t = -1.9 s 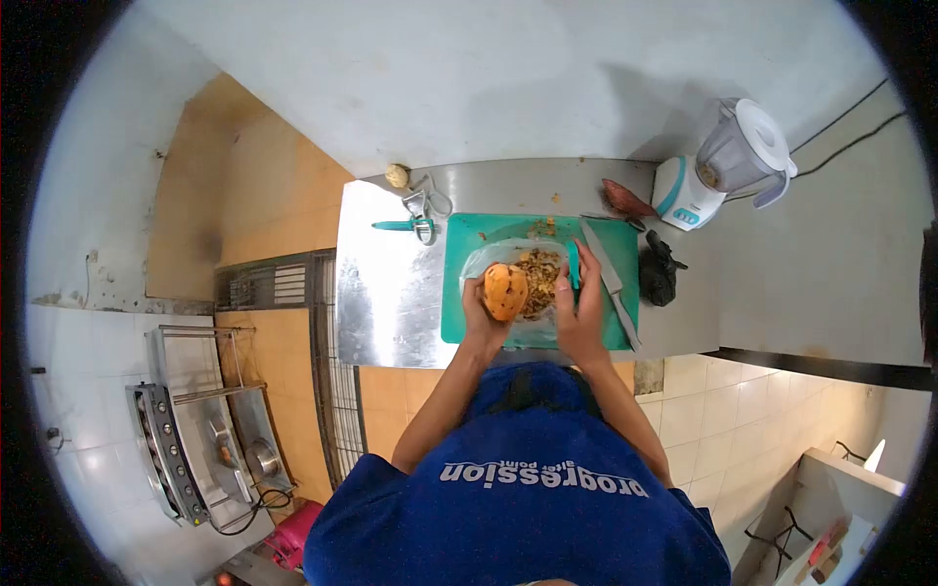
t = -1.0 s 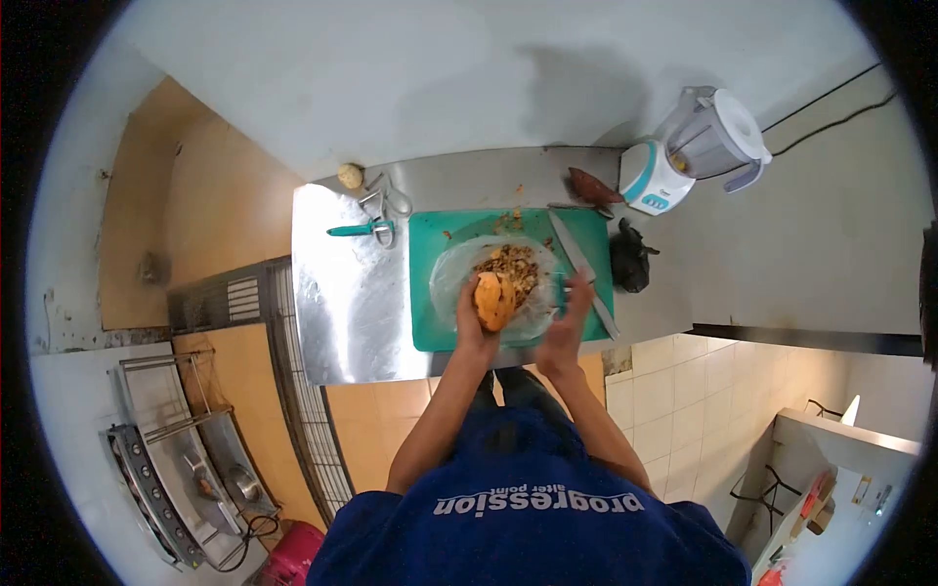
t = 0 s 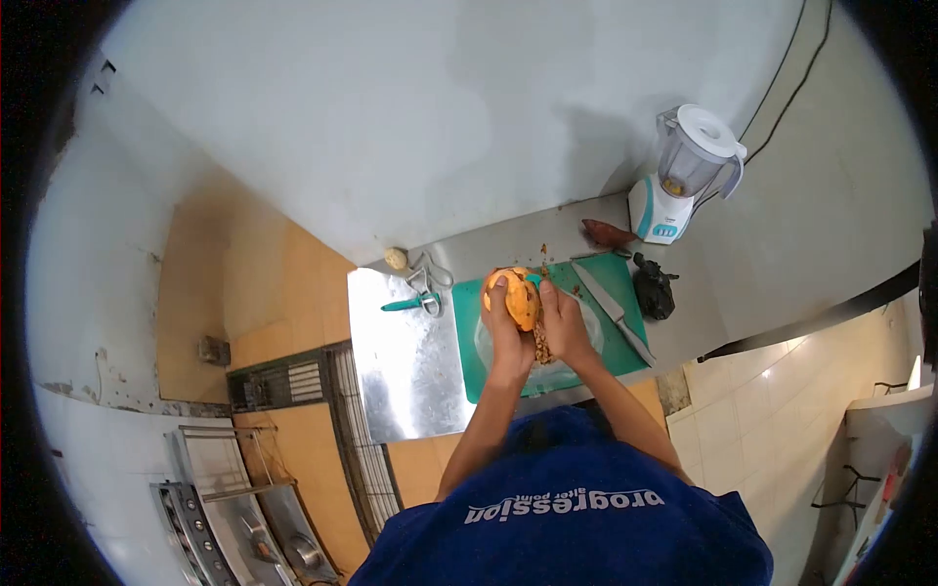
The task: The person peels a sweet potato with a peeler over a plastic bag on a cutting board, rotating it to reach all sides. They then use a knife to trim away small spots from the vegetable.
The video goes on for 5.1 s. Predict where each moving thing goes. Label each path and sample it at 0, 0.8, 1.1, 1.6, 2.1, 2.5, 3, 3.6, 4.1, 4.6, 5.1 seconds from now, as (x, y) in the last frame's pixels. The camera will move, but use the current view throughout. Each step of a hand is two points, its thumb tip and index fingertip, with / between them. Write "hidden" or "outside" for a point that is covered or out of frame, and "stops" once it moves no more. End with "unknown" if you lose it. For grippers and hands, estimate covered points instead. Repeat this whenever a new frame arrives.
peeled orange sweet potato: (514, 299) (514, 294) (524, 299) (524, 283) (503, 297) (501, 295) (502, 290) (503, 289) (498, 294) stops
teal peeler with dark handle: (536, 284) (537, 288) (555, 285) (556, 272) (532, 288) (528, 292) (548, 283) (542, 278) (532, 293) (550, 285) (529, 285)
left hand: (495, 278)/(505, 266) (498, 286)/(498, 268) (518, 288)/(505, 269) (520, 275)/(505, 251) (504, 287)/(488, 266) (499, 289)/(486, 262) (498, 286)/(483, 260) (520, 291)/(487, 255) (525, 299)/(492, 262) (510, 293)/(478, 261) (519, 294)/(483, 258)
right hand: (542, 281)/(529, 273) (538, 296)/(533, 271) (555, 287)/(546, 257) (556, 278)/(548, 247) (532, 295)/(523, 264) (529, 298)/(520, 264) (540, 284)/(533, 250) (543, 287)/(532, 251) (533, 300)/(520, 264) (550, 285)/(539, 254) (532, 294)/(521, 257)

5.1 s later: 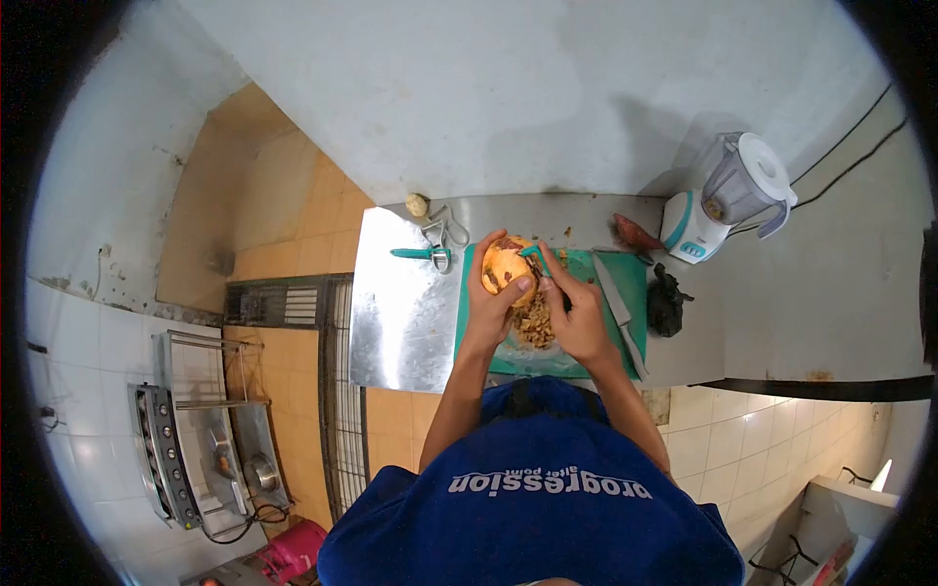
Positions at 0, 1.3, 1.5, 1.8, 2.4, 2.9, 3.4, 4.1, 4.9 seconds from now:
teal peeler with dark handle: (544, 270) (571, 254) (552, 266) (551, 276) (544, 276) (556, 274) (551, 272) (563, 275) (570, 265)
left hand: (531, 275)/(504, 229) (491, 263)/(502, 229) (491, 263)/(501, 228) (501, 276)/(503, 233) (517, 266)/(508, 233) (521, 268)/(507, 230) (519, 277)/(505, 240) stops
right hand: (545, 279)/(543, 239) (567, 258)/(569, 222) (552, 274)/(553, 235) (548, 271)/(547, 233) (542, 284)/(539, 244) (555, 279)/(554, 240) (552, 279)/(548, 239) (558, 273)/(557, 238) (566, 267)/(565, 231)

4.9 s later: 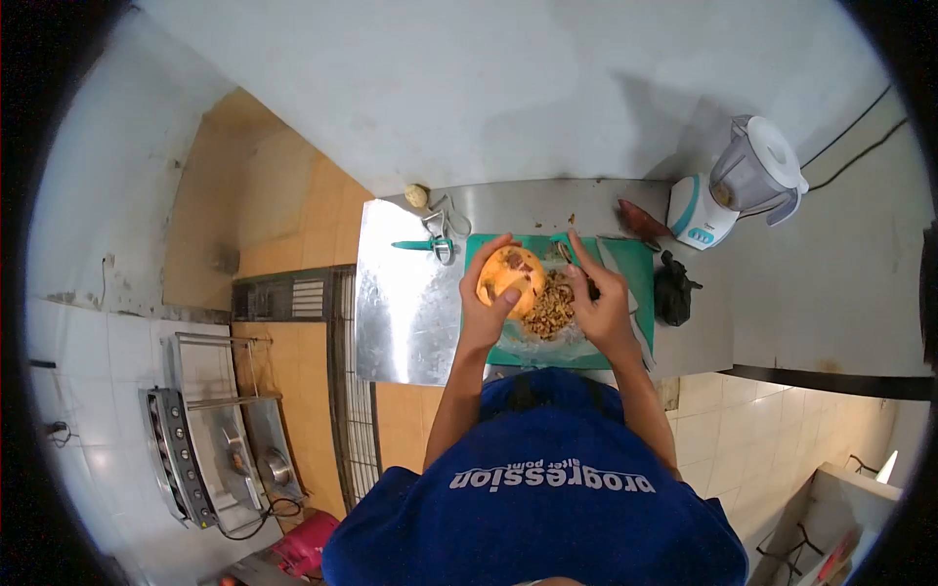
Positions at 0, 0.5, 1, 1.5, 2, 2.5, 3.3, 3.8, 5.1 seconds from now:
teal peeler with dark handle: (572, 259) (528, 288) (522, 284) (526, 281) (542, 271) (560, 272) (528, 294) stops
left hand: (519, 276)/(507, 231) (504, 271)/(509, 247) (493, 264)/(497, 244) (492, 271)/(499, 250) (528, 293)/(507, 246) (521, 291)/(512, 248) (519, 298)/(504, 256) (516, 298)/(501, 254) (500, 282)/(498, 252)
right hand: (568, 261)/(566, 223) (533, 298)/(525, 258) (531, 290)/(522, 252) (532, 292)/(522, 254) (546, 281)/(541, 243) (563, 281)/(559, 244) (536, 303)/(528, 266) (545, 295)/(536, 259) (543, 303)/(533, 266)

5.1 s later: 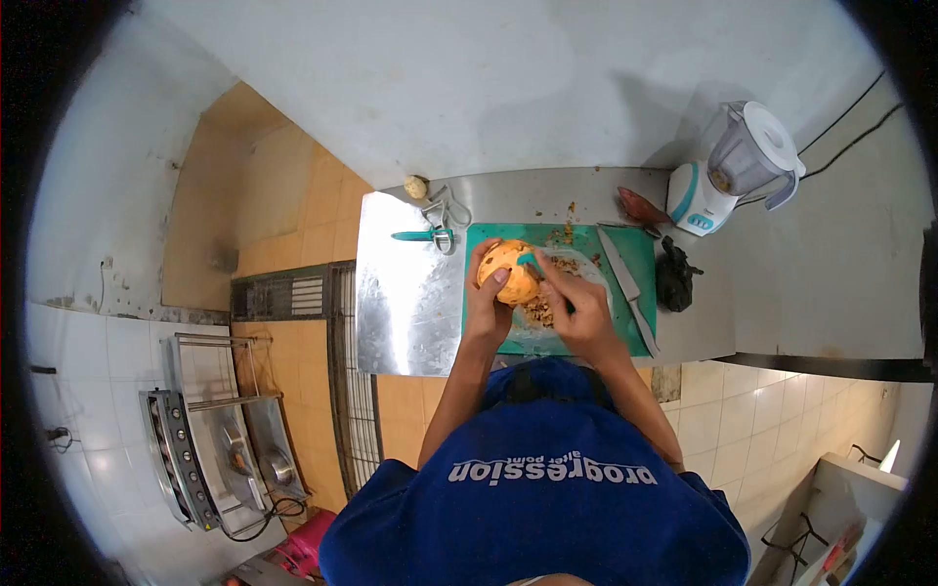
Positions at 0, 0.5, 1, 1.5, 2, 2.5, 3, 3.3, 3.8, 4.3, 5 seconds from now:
peeled orange sweet potato: (509, 272) (506, 270) (505, 266) (503, 267) (526, 259) (525, 264) (524, 265) (522, 266) (521, 270) (526, 273) (517, 271)
teal peeler with dark handle: (538, 274) (570, 251) (525, 274) (558, 258) (567, 251) (564, 254) (564, 256) (564, 255) (564, 256) (571, 254) (557, 259)
left hand: (503, 266)/(500, 237) (495, 265)/(495, 236) (487, 256)/(487, 237) (493, 253)/(485, 234) (552, 282)/(515, 225) (540, 278)/(512, 232) (547, 283)/(516, 229) (542, 290)/(513, 234) (521, 287)/(516, 239) (521, 283)/(514, 238) (535, 280)/(503, 235)
right hand: (547, 286)/(537, 248) (568, 254)/(564, 220) (535, 285)/(526, 248) (555, 260)/(551, 226) (564, 253)/(566, 223) (558, 256)/(558, 226) (560, 257)/(560, 227) (561, 258)/(558, 231) (562, 257)/(558, 227) (567, 254)/(565, 224) (555, 265)/(551, 230)

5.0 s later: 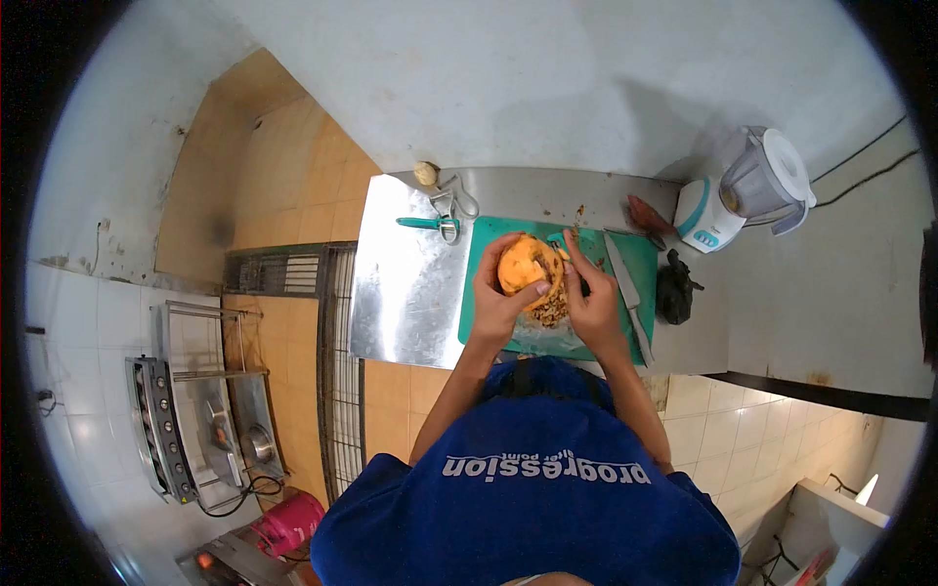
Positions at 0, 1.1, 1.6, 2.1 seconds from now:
peeled orange sweet potato: (528, 268) (514, 266) (508, 264) (509, 261)
teal peeler with dark handle: (569, 261) (541, 276) (559, 271) (554, 264)
right hand: (567, 267)/(566, 231) (548, 284)/(545, 248) (558, 269)/(551, 232) (550, 273)/(553, 251)

